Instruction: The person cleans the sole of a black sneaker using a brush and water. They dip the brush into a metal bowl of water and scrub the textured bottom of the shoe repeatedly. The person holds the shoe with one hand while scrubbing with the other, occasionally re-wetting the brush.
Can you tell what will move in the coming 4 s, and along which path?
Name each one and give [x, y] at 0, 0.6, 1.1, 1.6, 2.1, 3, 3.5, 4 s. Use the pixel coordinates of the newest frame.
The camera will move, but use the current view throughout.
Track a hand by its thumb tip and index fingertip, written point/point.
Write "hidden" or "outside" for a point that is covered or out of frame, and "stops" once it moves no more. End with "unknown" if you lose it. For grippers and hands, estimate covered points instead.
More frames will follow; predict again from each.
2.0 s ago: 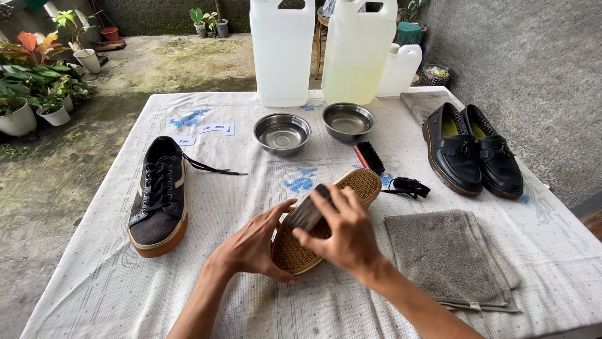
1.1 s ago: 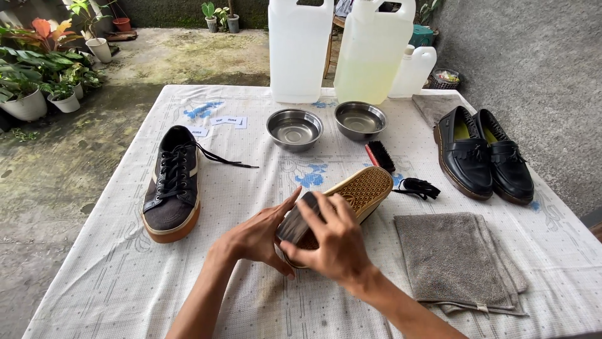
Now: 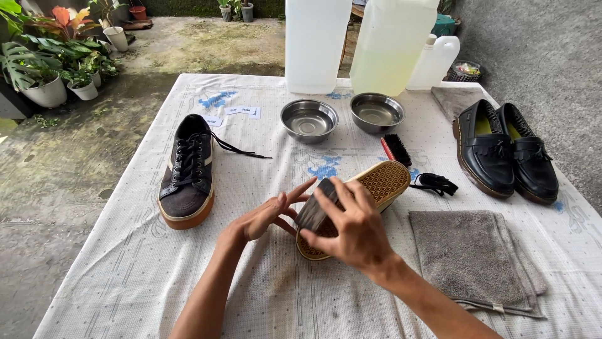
wooden scrub brush with pale bristles: [316, 206] [306, 226] [304, 233] [326, 204] [325, 204] [326, 242] [379, 208] [414, 169]
left hand: [282, 191]/[314, 180] [281, 186]/[315, 181] [281, 187]/[317, 182] [281, 193]/[319, 181] [282, 192]/[322, 192] [294, 197]/[324, 192] [311, 225]/[321, 193] [313, 274]/[323, 191]
right hand: [302, 233]/[317, 193] [295, 256]/[301, 212] [292, 266]/[297, 221] [311, 233]/[329, 186] [311, 230]/[332, 184] [308, 271]/[328, 222] [361, 233]/[386, 191] [397, 182]/[421, 154]

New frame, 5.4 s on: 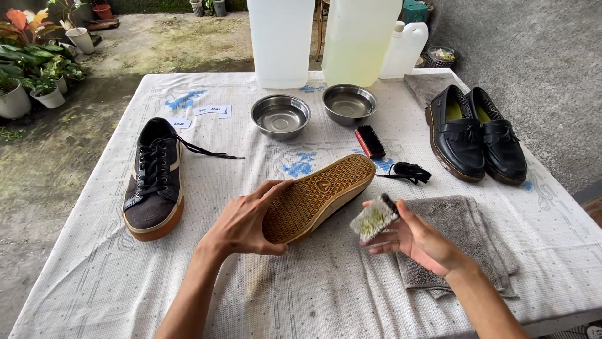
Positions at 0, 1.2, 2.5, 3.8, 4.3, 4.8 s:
black sneaker with tan rubber sole: [316, 199] [317, 215] [319, 217] [311, 216] stops
wooden scrub brush with pale bristles: [374, 218] [347, 149] [344, 153] [280, 116] [277, 86] [280, 106]
left hand: [283, 253]/[290, 179] [273, 263]/[292, 190] stops
right hand: [403, 200]/[366, 210] [341, 162]/[357, 136] [335, 171]/[348, 131] [266, 128]/[288, 111] [260, 92]/[285, 80] [268, 116]/[283, 91]

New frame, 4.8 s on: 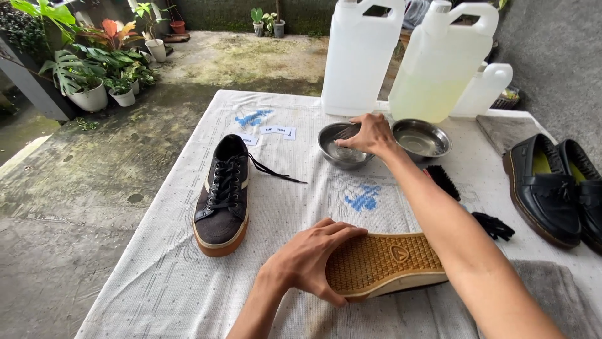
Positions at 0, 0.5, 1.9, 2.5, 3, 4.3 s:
black sneaker with tan rubber sole: [389, 264] [392, 264] [394, 265] [393, 263] [393, 267] [403, 268]
wooden scrub brush with pale bristles: [347, 134] [351, 133] [353, 135] [372, 82] [377, 86] [418, 185]
left hand: [345, 308]/[365, 232] [348, 306]/[367, 233] [358, 309]/[373, 233] [356, 306]/[373, 232] [357, 310]/[374, 236] [363, 313]/[378, 237]
right hand: [335, 143]/[351, 120] [337, 139]/[354, 125] [337, 142]/[352, 126] [352, 87]/[379, 67] [358, 90]/[381, 74] [413, 200]/[419, 175]

